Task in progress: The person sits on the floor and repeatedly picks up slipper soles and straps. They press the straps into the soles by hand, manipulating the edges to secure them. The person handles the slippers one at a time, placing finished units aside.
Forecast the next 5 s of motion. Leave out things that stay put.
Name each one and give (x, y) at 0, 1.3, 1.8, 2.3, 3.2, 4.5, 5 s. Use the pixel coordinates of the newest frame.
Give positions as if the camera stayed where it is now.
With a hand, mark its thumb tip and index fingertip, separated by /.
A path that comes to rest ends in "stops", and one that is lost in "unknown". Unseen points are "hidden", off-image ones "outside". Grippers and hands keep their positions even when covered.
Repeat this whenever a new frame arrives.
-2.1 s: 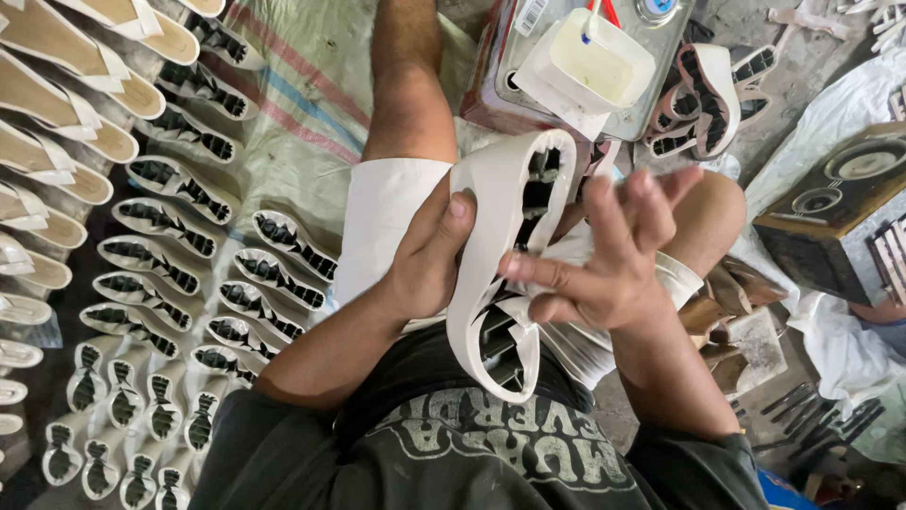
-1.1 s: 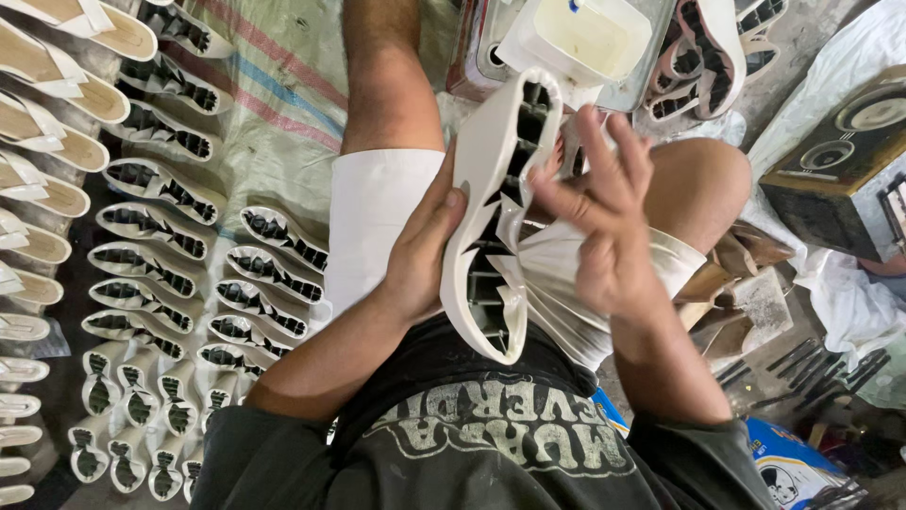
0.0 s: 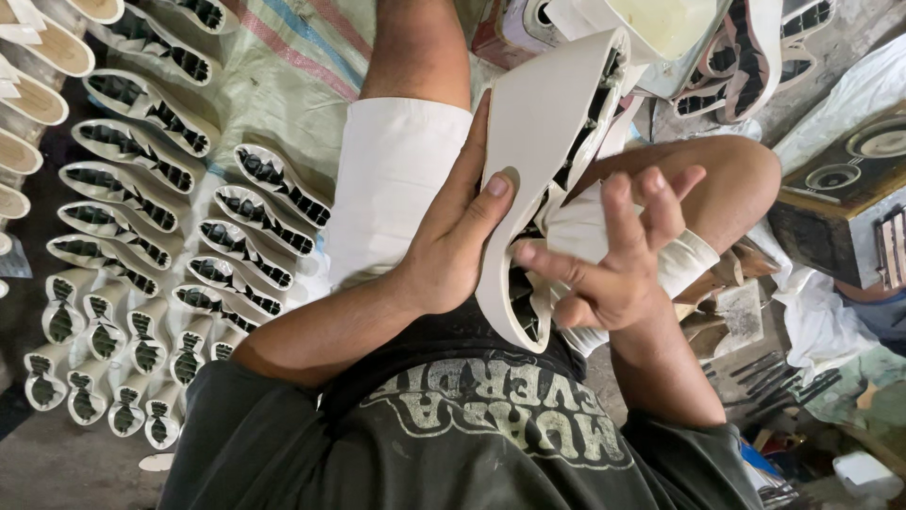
white wedge slipper sole: (541, 187) (568, 149) (576, 150) (572, 151) (557, 150) (547, 156) (510, 98)
left hand: (499, 176)/(494, 95) (481, 159)/(516, 105) (489, 157)/(529, 108) (483, 149)/(528, 110) (478, 134)/(538, 111) (474, 156)/(509, 117) (432, 110)/(467, 60)
right hand: (550, 322)/(511, 246) (549, 273)/(518, 192) (538, 322)/(497, 237) (547, 356)/(501, 274) (552, 356)/(496, 264) (582, 174)/(590, 87) (513, 286)/(494, 187)

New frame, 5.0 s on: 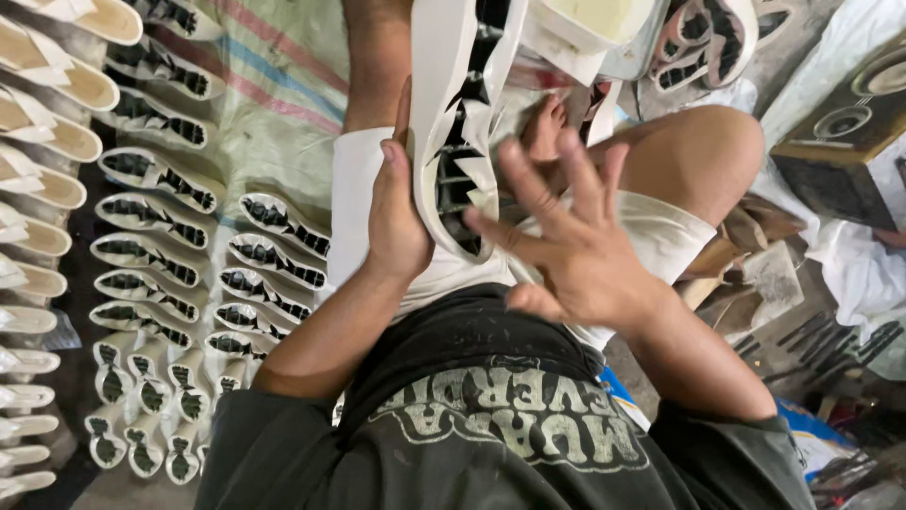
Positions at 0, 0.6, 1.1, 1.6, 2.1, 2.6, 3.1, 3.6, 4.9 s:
white wedge slipper sole: (460, 113) (288, 124) (299, 133) (267, 50) (254, 3) outside stops
white wedge slipper sole: (725, 40) (725, 40) (725, 40) (725, 40) (725, 40) (725, 40) (718, 77) (627, 75) (584, 335)
left hand: (386, 139)/(421, 82) (280, 131)/(287, 123) (336, 164)/(295, 157) (297, 58)/(279, 63) outside/(245, 34) (417, 50)/(389, 6) (418, 37)/(395, 16) (422, 35)/(399, 16) (658, 288)/(642, 274)
right hand: (491, 293)/(466, 198) (844, 198)/(845, 138) (792, 173)/(821, 126) (766, 154)/(813, 114) (763, 107)/(825, 76) (816, 129)/(871, 113) (704, 98)/(771, 97) (666, 103)/(726, 125) (752, 233)/(879, 195)

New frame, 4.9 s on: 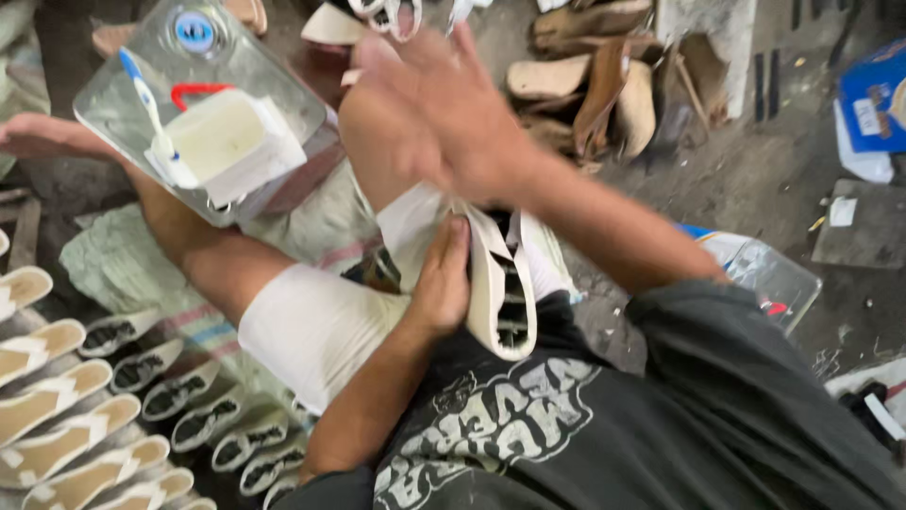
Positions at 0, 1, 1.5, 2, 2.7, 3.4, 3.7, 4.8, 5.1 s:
white wedge slipper sole: (495, 280) (384, 193) (433, 260) (398, 199) (287, 161) (342, 154) (368, 186) (310, 201) (339, 267)
left hand: (457, 219)/(467, 203) (350, 240)/(339, 187) (386, 246)/(413, 215) (350, 226)/(367, 187) (330, 212)/(252, 196) (483, 336)/(475, 255) (368, 235)/(330, 175) (278, 260)/(224, 218) (264, 298)/(277, 225)
right hand: (391, 160)/(376, 61) (466, 340)/(444, 248) (387, 118)/(373, 49) unknown

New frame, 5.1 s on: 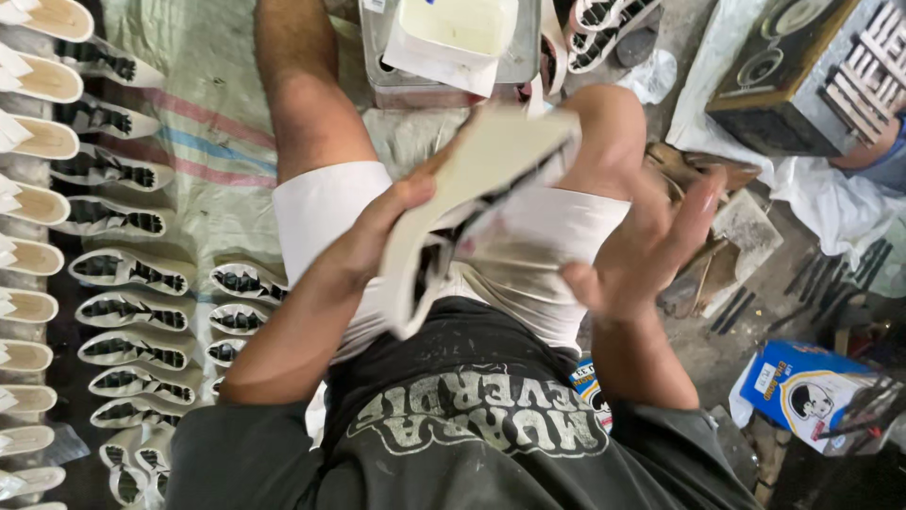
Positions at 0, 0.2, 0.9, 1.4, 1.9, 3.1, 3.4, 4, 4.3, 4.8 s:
white wedge slipper sole: (467, 213) (452, 251) (426, 214) (419, 231) (451, 271) (449, 279) (437, 270) (434, 245) (425, 231) (422, 229)
left hand: (431, 184)/(470, 139) (397, 167)/(507, 200) (389, 197)/(436, 190) (373, 202)/(431, 208) (406, 236)/(449, 206) (413, 248)/(453, 210) (395, 250)/(426, 186) (401, 242)/(426, 184) (389, 240)/(404, 171) (380, 247)/(399, 189)
right hand: (557, 276)/(693, 198) (579, 281)/(659, 159) (556, 160)/(569, 108) (518, 78)/(507, 86) (522, 217)/(472, 165) (497, 282)/(452, 221) (495, 296)/(455, 234) (496, 317)/(451, 250) (519, 331)/(460, 266) (517, 325)/(449, 248)

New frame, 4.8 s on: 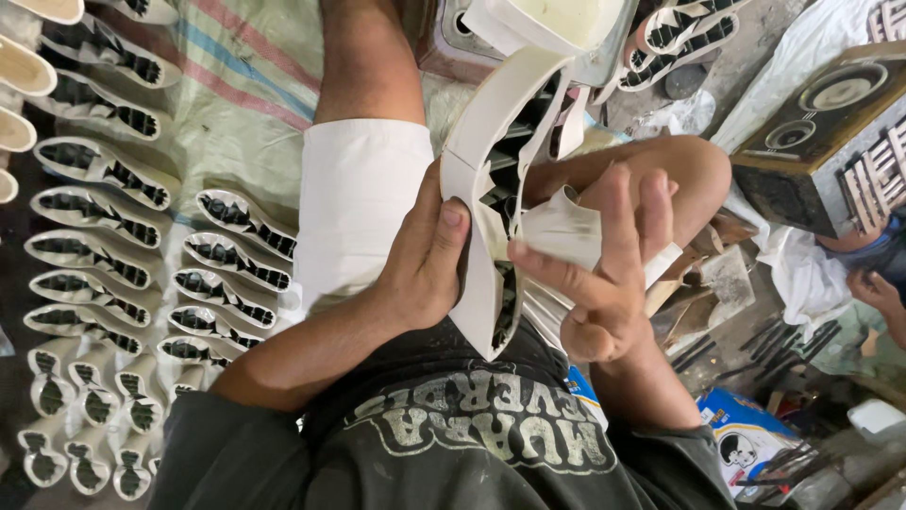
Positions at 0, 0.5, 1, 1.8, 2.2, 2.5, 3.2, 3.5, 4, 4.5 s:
white wedge slipper sole: (495, 201) (442, 166) (446, 126) (485, 150) (481, 148) (498, 152) (444, 133) (475, 146) (444, 132) (457, 127)
left hand: (454, 211)/(472, 147) (404, 150)/(467, 148) (414, 130)/(451, 115) (454, 172)/(468, 116) (454, 173)/(463, 112) (465, 179)/(465, 112) (419, 143)/(430, 100) (438, 154)/(458, 109) (424, 145)/(430, 100) (439, 147)/(426, 100)
right hand: (577, 330)/(511, 227) (607, 119)/(557, 102) (609, 39)/(596, 49) (554, 305)/(493, 228) (555, 322)/(492, 250) (568, 296)/(509, 213) (583, 319)/(518, 248) (562, 274)/(492, 222) (557, 357)/(511, 276) (710, 282)/(614, 230)

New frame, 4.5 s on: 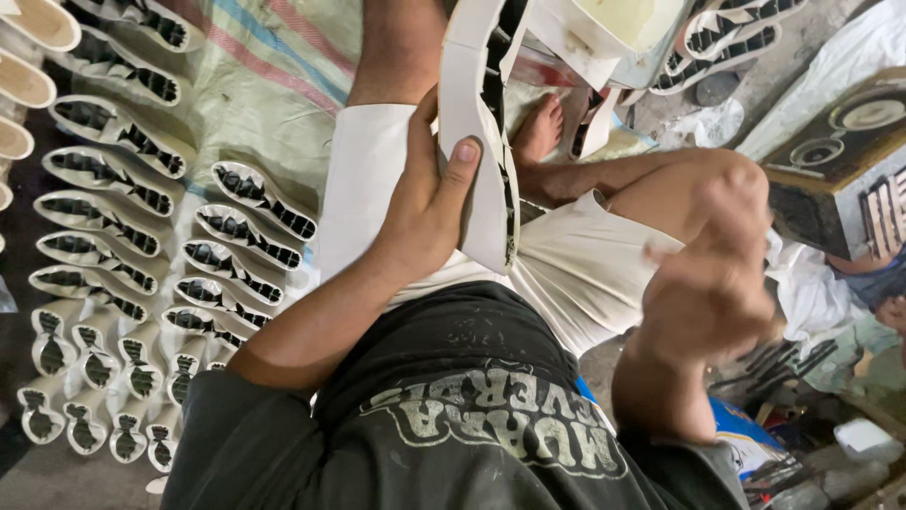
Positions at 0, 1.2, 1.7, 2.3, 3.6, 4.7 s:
white wedge slipper sole: (481, 125) (504, 146) (504, 146) (512, 155) (501, 188) (520, 225)
left hand: (463, 144)/(450, 94) (460, 160)/(475, 102) (469, 155)/(484, 99) (470, 157)/(494, 115) (428, 153)/(475, 89) (479, 176)/(517, 123)
right hand: (738, 305)/(639, 243) (557, 311)/(498, 225) (537, 354)/(496, 258) (534, 366)/(495, 281) (657, 276)/(592, 153) (580, 271)/(550, 169)

